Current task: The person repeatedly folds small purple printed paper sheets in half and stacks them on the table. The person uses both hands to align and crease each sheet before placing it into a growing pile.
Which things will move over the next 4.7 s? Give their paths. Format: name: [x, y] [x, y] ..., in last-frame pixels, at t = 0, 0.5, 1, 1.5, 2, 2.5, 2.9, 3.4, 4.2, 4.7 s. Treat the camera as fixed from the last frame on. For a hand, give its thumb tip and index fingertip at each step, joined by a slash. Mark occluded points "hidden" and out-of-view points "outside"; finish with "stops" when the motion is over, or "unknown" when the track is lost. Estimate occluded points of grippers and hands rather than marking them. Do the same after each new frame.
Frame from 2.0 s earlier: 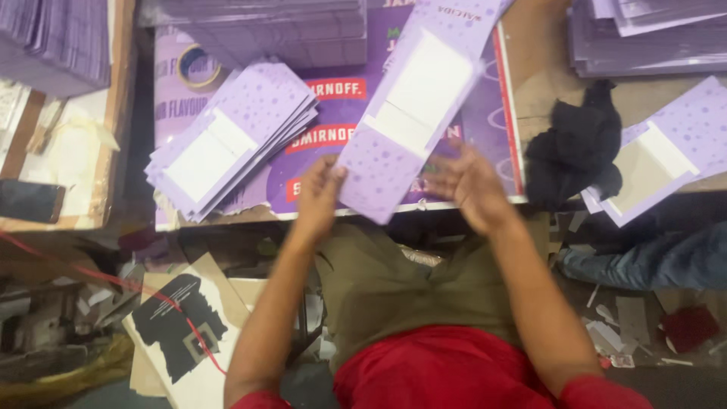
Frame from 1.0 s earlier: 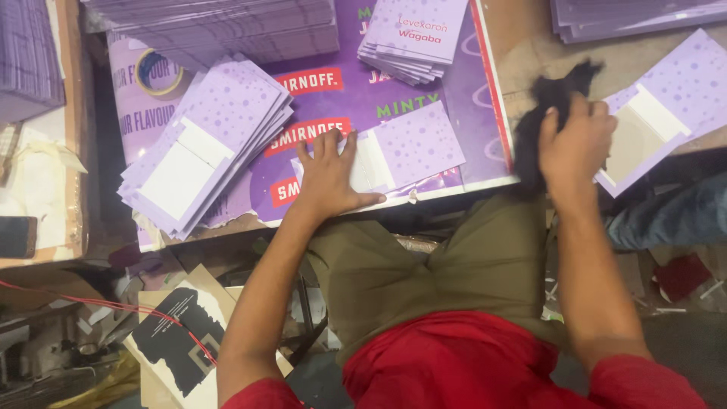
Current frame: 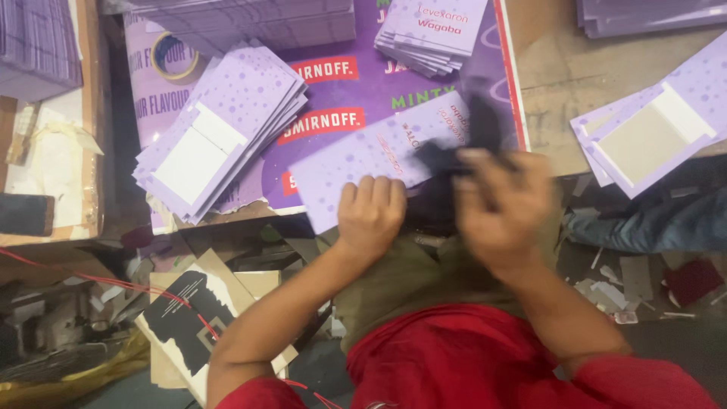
black cloth: [460, 165] [484, 141] [584, 128] [584, 128] [584, 128] [584, 128] [584, 128] [584, 128] [584, 128] [561, 101]
purple dotted paper sheet: [384, 159] [390, 166] [377, 168] [367, 166] [359, 170] [347, 165] [353, 141] outside [431, 10] [431, 10]
purple dotted paper sheet: hidden hidden hidden hidden hidden hidden hidden hidden [406, 183] [382, 165]
purple dotted paper sheet: [222, 131] [222, 131] [222, 131] [222, 131] [222, 131] [222, 131] [222, 131] [216, 106] [214, 116] [214, 116]
left hand: [388, 192]/[387, 193] [376, 205]/[376, 198] [368, 157]/[357, 132] [369, 152]/[356, 133] [368, 150]/[355, 135] [355, 136]/[341, 132] [371, 188]/[330, 114] [261, 141]/[201, 95] [266, 146]/[310, 126] [313, 176]/[309, 169]
right hand: [465, 181]/[474, 157] [483, 134]/[491, 118] [417, 130]/[431, 98] [415, 153]/[433, 111] [404, 157]/[412, 143] [403, 170]/[411, 157] [426, 146]/[428, 136] [451, 28]/[467, 29] [508, 164]/[501, 167] [568, 95]/[583, 73]

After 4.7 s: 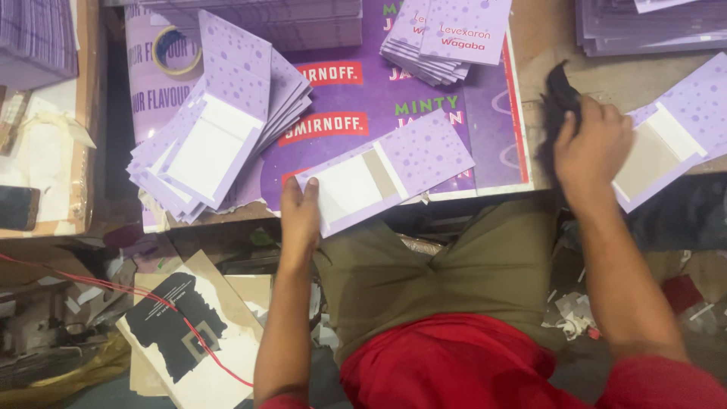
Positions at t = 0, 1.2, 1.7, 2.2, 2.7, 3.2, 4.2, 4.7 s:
black cloth: [561, 119] [337, 209] [451, 142] [629, 129] stops
purple dotted paper sheet: [384, 173] [400, 157] [387, 169] [367, 183] [373, 184] [367, 174] [357, 174] [395, 147]
left hand: [316, 181]/[310, 174] [356, 261]/[358, 256] [351, 241]/[348, 243] [291, 203]/[287, 195] [301, 195]/[298, 188] [295, 196]/[290, 192] [394, 197]/[384, 161] [390, 207]/[361, 136]
right hand: [567, 114]/[582, 94] [334, 215]/[336, 195] [456, 121]/[468, 112] [514, 138]/[516, 117] [420, 152]/[439, 133] [419, 168]/[431, 135] [381, 193]/[380, 160] [447, 145]/[434, 125]

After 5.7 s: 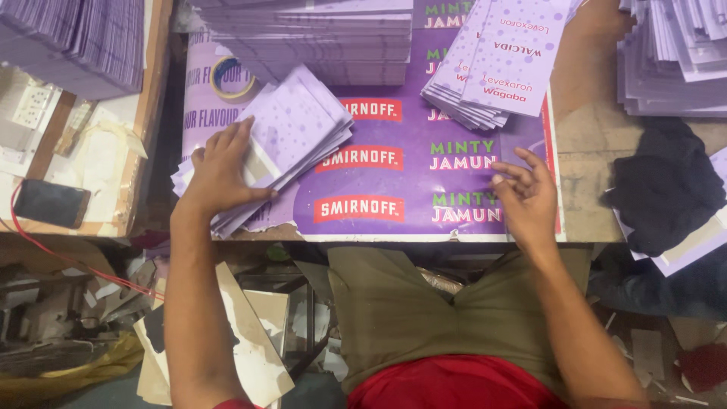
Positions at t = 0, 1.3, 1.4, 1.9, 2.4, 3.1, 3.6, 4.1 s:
purple dotted paper sheet: [267, 145] [471, 102] [497, 98] [537, 66] [549, 120] [524, 219] [515, 301] [496, 346]
left hand: [277, 200]/[252, 117] [450, 91]/[410, 50] [481, 74]/[426, 27] [571, 26]/[489, 3] [563, 87]/[516, 21] [506, 201]/[514, 98] [488, 242]/[490, 197] [487, 295]/[454, 247]
right hand: [496, 180]/[515, 152] [526, 186]/[536, 164] [530, 184]/[547, 157] [555, 159]/[572, 137] [538, 208]/[531, 125] [497, 317]/[511, 211] [503, 379]/[475, 260] outside/[444, 314]

